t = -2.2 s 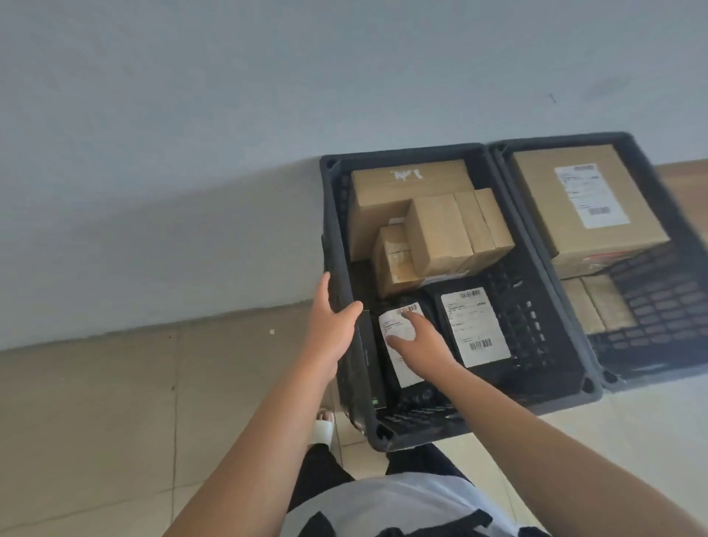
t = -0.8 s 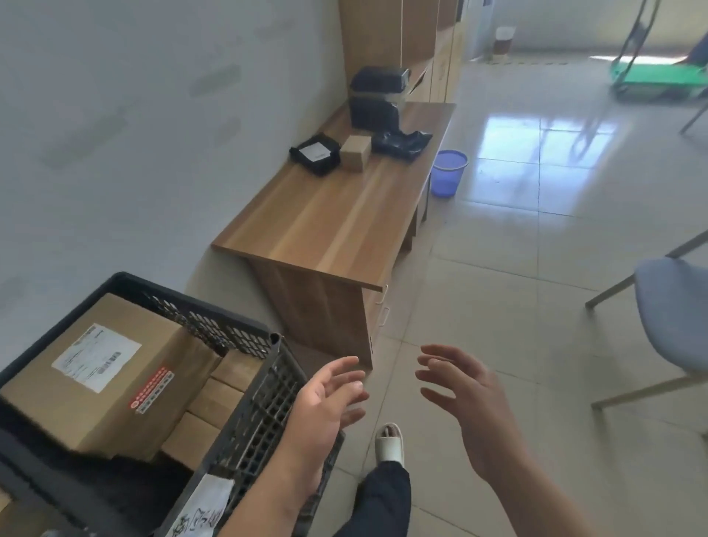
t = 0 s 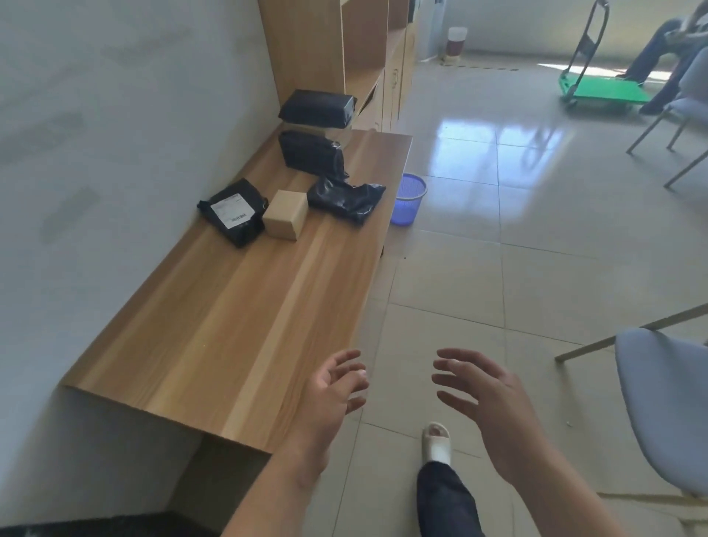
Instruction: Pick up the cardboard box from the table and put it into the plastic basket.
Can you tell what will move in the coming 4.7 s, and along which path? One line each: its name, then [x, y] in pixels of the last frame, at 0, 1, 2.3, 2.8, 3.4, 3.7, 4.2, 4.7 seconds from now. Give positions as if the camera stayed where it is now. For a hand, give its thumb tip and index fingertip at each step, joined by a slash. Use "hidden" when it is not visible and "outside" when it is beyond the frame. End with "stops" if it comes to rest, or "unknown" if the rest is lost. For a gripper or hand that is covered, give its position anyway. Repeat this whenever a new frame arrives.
small cardboard box with white label: [285, 215] [287, 205] [353, 140] [357, 139] [399, 165] [406, 161] [385, 136] [402, 139]
left hand: [363, 374]/[362, 354] [314, 208]/[292, 197] [389, 119]/[346, 132] [409, 108]/[364, 143] [427, 152]/[396, 140] [428, 138]/[392, 125] [431, 111]/[391, 120] [444, 118]/[413, 116]
right hand: [449, 366]/[436, 357] [425, 171]/[417, 171] [387, 104]/[363, 128] [401, 113]/[370, 108] [414, 116]/[382, 109] [415, 116]/[389, 111] [413, 90]/[372, 102] [420, 98]/[391, 106]

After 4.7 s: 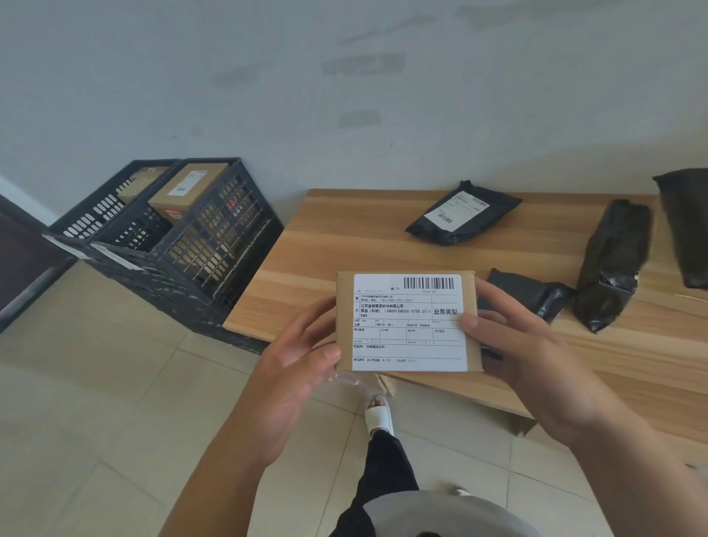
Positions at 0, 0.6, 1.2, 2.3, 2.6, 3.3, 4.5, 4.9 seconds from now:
small cardboard box with white label: [408, 322] [337, 341] [102, 375] [6, 283] outside outside [84, 191] [114, 193]
left hand: [344, 357]/[353, 300] [280, 375]/[291, 328] [41, 412]/[72, 376] outside outside outside [91, 196]/[105, 190] [94, 197]/[107, 190]
right hand: [464, 327]/[447, 280] [404, 352]/[381, 293] [168, 363]/[133, 340] [32, 267]/[46, 267] [22, 252]/[38, 253] outside/[13, 220] [87, 197]/[105, 184] [114, 201]/[129, 189]

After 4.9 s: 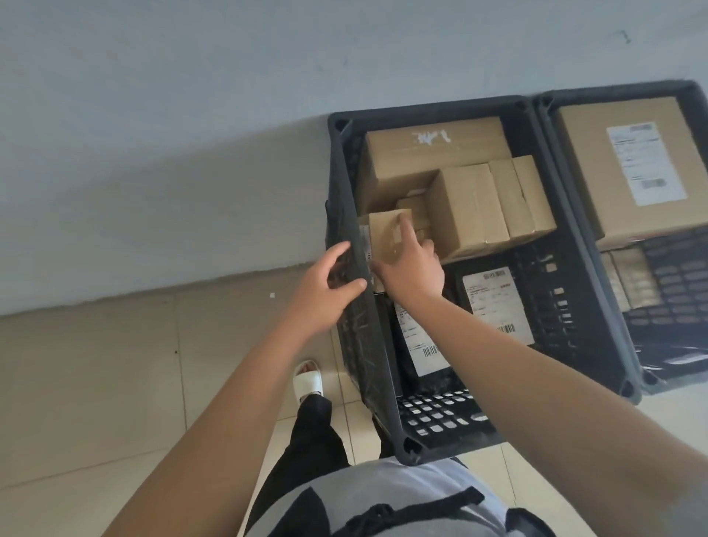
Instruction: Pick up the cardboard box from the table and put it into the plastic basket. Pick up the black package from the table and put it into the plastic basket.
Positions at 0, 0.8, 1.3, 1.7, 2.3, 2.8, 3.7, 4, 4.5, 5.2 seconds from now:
small cardboard box with white label: [389, 238] [373, 242] [373, 242] [371, 243] [379, 266] [379, 247] [374, 256] stops
left hand: [363, 277]/[348, 237] [360, 276]/[346, 243] [360, 277]/[348, 248] [358, 278]/[351, 251] [361, 278]/[350, 250] [361, 280]/[350, 252] [365, 291]/[347, 272] [394, 344]/[367, 315] [490, 453]/[478, 409] outside
right hand: [371, 258]/[403, 213] [378, 276]/[373, 256] [389, 288]/[374, 260] [384, 276]/[374, 267] [372, 277]/[358, 237] [382, 282]/[350, 217] [434, 304]/[428, 258] [469, 332]/[460, 303] [560, 405]/[545, 378] outside

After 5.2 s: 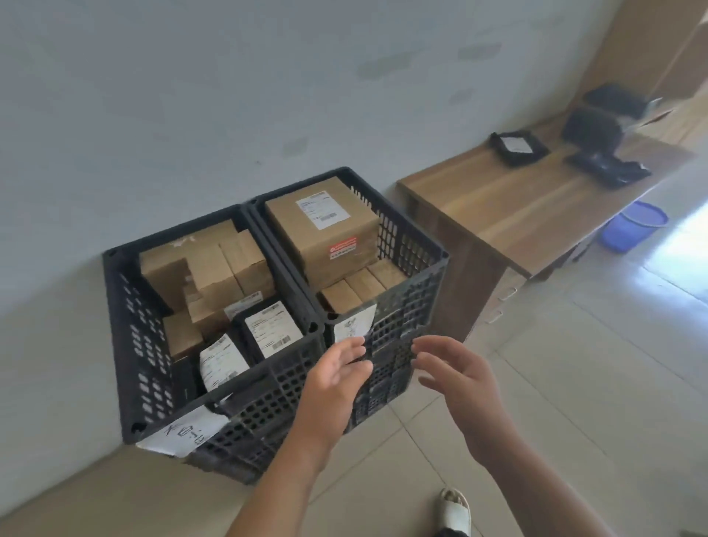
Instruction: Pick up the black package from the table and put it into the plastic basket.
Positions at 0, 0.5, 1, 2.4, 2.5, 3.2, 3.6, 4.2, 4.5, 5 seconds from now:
glossy black plastic package with white label: [608, 169] [608, 169] [608, 169] [620, 161] [617, 163] [692, 88] outside outside outside outside
left hand: [370, 361]/[369, 337] [587, 301]/[591, 289] [621, 213]/[625, 209] [628, 176]/[600, 186] [626, 180]/[600, 187] [675, 81]/[680, 74] outside outside outside outside
right hand: [419, 355]/[410, 344] [651, 302]/[649, 290] [698, 215]/[692, 206] outside outside [693, 122]/[673, 105] outside outside/[707, 95] outside outside

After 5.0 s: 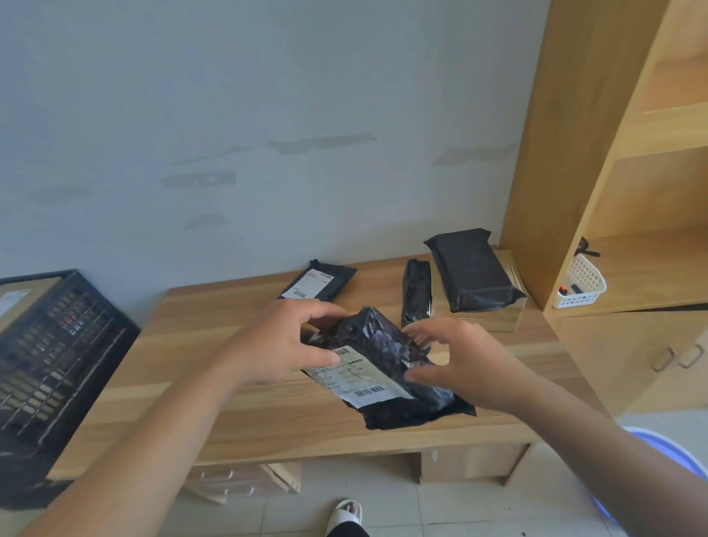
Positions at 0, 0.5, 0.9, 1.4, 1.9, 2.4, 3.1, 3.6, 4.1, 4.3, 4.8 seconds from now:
glossy black plastic package with white label: [382, 371] [377, 396] [352, 434] outside outside outside outside outside outside outside outside
left hand: [338, 356]/[353, 320] [337, 365]/[313, 270] [322, 450]/[323, 401] outside/[112, 495] outside outside outside outside outside outside outside
right hand: [403, 369]/[398, 324] [415, 385]/[403, 364] [405, 408]/[400, 382] [217, 475]/[218, 447] outside outside outside outside outside outside outside

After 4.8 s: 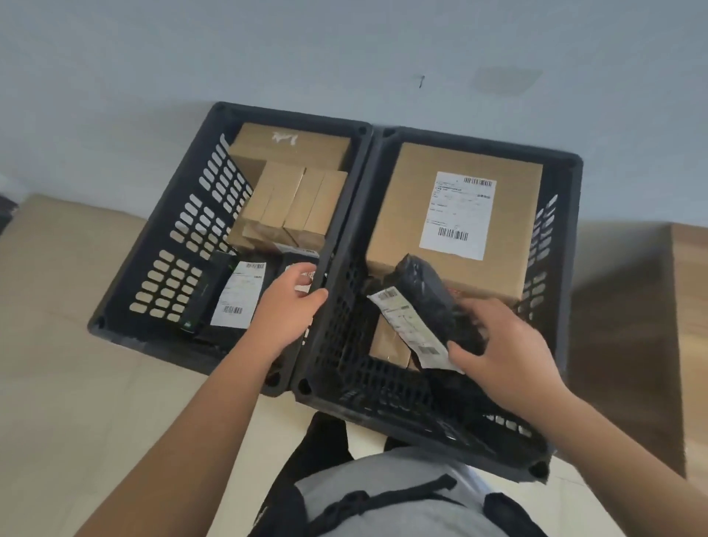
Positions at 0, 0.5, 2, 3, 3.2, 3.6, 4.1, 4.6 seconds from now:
glossy black plastic package with white label: [434, 332] [372, 329] [353, 339] [354, 337] [357, 334] hidden hidden hidden
left hand: [327, 286]/[319, 262] [327, 276]/[322, 244] [326, 276]/[319, 244] [326, 278]/[319, 247] [314, 273]/[314, 244] [364, 301]/[376, 282] outside outside
right hand: [446, 344]/[450, 301] [365, 329]/[384, 319] [350, 369]/[363, 296] [347, 355]/[361, 296] [347, 340]/[369, 292] [427, 382]/[436, 368] outside outside

